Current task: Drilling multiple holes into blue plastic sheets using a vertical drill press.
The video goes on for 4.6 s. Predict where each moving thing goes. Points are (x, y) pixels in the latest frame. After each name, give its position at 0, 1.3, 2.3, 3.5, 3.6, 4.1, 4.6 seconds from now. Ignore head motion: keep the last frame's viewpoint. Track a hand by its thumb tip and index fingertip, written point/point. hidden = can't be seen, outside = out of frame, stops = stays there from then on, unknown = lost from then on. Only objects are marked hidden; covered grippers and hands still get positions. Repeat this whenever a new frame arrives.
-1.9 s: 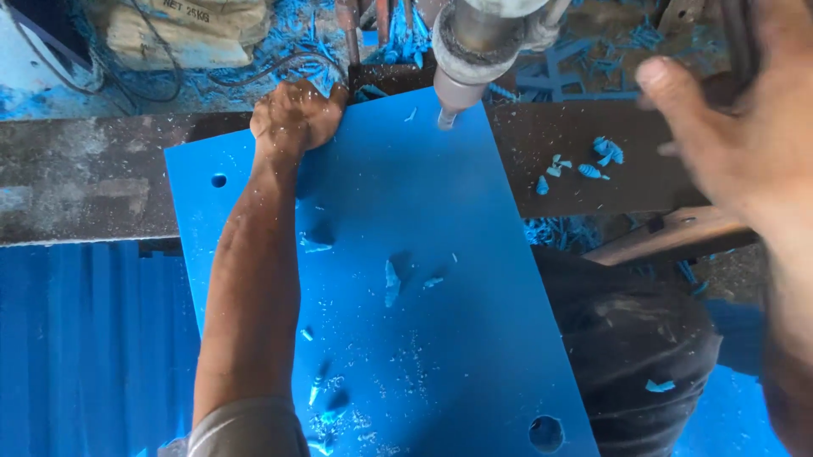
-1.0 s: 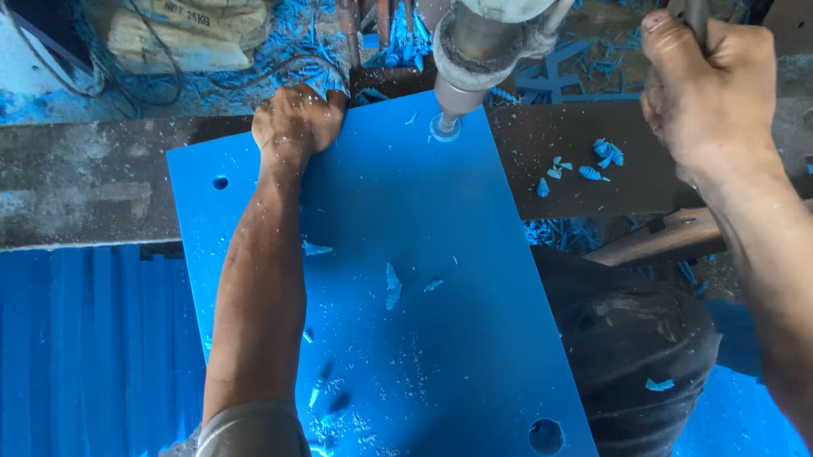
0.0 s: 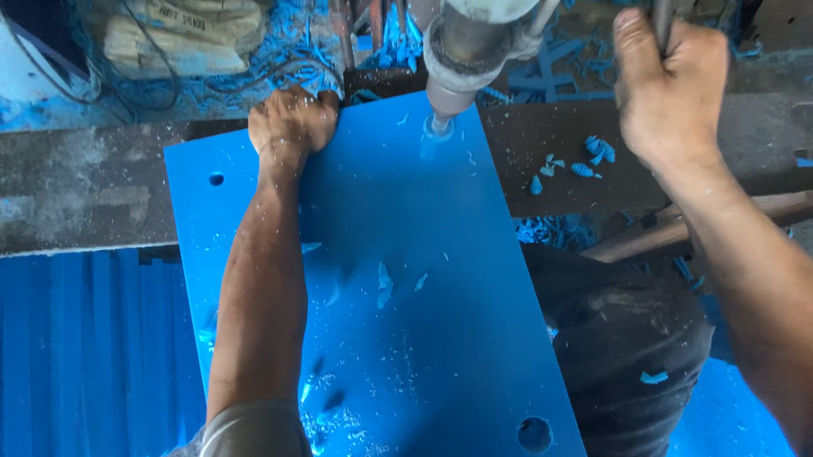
metal drill press feed lever: (662, 28) (647, 20) (644, 9) outside (634, 8) outside outside
left hand: (324, 88)/(304, 103) (327, 90)/(303, 99) (329, 88)/(308, 101) (325, 67)/(305, 110) (328, 67)/(306, 108) stops
right hand: (631, 17)/(632, 87) (619, 14)/(631, 61) (621, 9)/(621, 68) outside/(607, 38) outside/(607, 36) outside/(600, 23) outside/(598, 6)

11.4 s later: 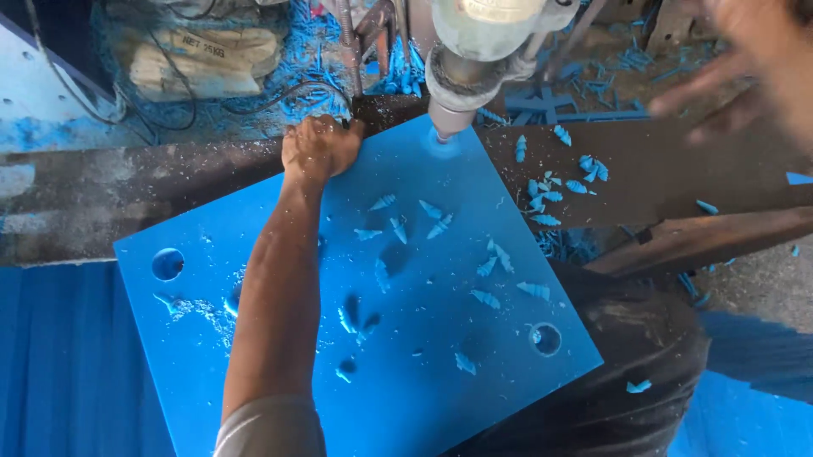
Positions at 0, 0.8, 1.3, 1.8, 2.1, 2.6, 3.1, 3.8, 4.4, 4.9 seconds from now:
metal drill press feed lever: (706, 15) (643, 46) (642, 49) (637, 52) (639, 49) (635, 46) (629, 44) (622, 48) (619, 46) (610, 45)
left hand: (357, 118)/(332, 127) (346, 117)/(333, 127) (344, 119)/(330, 125) (341, 113)/(322, 126) stops
right hand: (770, 45)/(749, 19) (603, 51)/(615, 105) (604, 52)/(613, 105) (602, 47)/(610, 108) (603, 46)/(614, 106) (602, 48)/(615, 104) (597, 44)/(608, 103) (598, 39)/(611, 92) (591, 34)/(602, 83) (586, 35)/(590, 81)

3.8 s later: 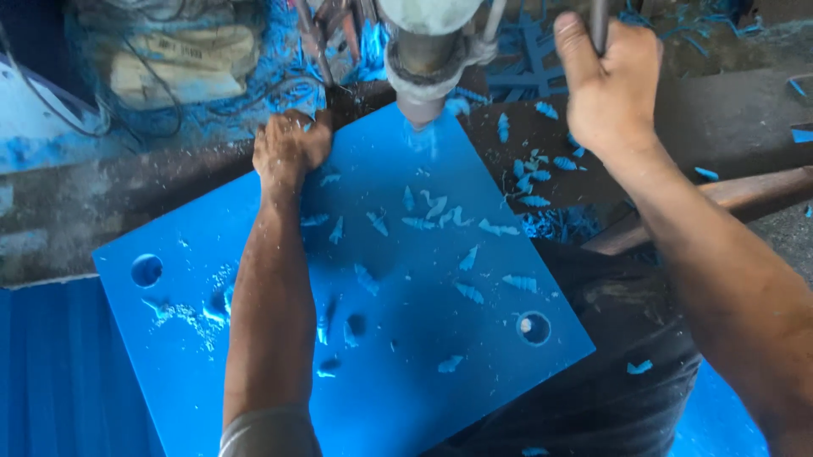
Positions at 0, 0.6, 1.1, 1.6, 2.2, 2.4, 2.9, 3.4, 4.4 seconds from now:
metal drill press feed lever: (598, 27) (596, 24) (587, 24) (580, 24) (589, 22) (587, 22) (575, 19) (568, 18) (575, 3)
right hand: (572, 19)/(590, 73) (565, 14)/(581, 65) (560, 15)/(569, 63) (561, 11)/(571, 53) (563, 15)/(569, 58) (563, 13)/(568, 55) outside/(560, 36) outside/(562, 37) outside/(555, 23)

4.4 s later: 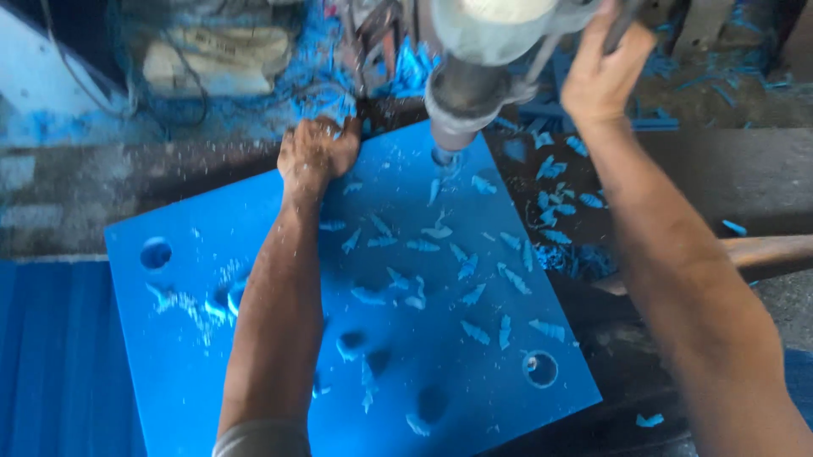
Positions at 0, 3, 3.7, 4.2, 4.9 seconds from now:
blue plastic sheet: (348, 312) (356, 332) (364, 330) (334, 361) (301, 355)
metal drill press feed lever: (621, 25) (747, 54) (634, 106) (634, 106) hidden
left hand: (351, 114)/(327, 129) (321, 123)/(317, 124) (467, 452)/(466, 440) outside outside
right hand: (600, 1)/(598, 44) outside (681, 152)/(657, 160) (518, 372)/(500, 353) (501, 383)/(489, 366)

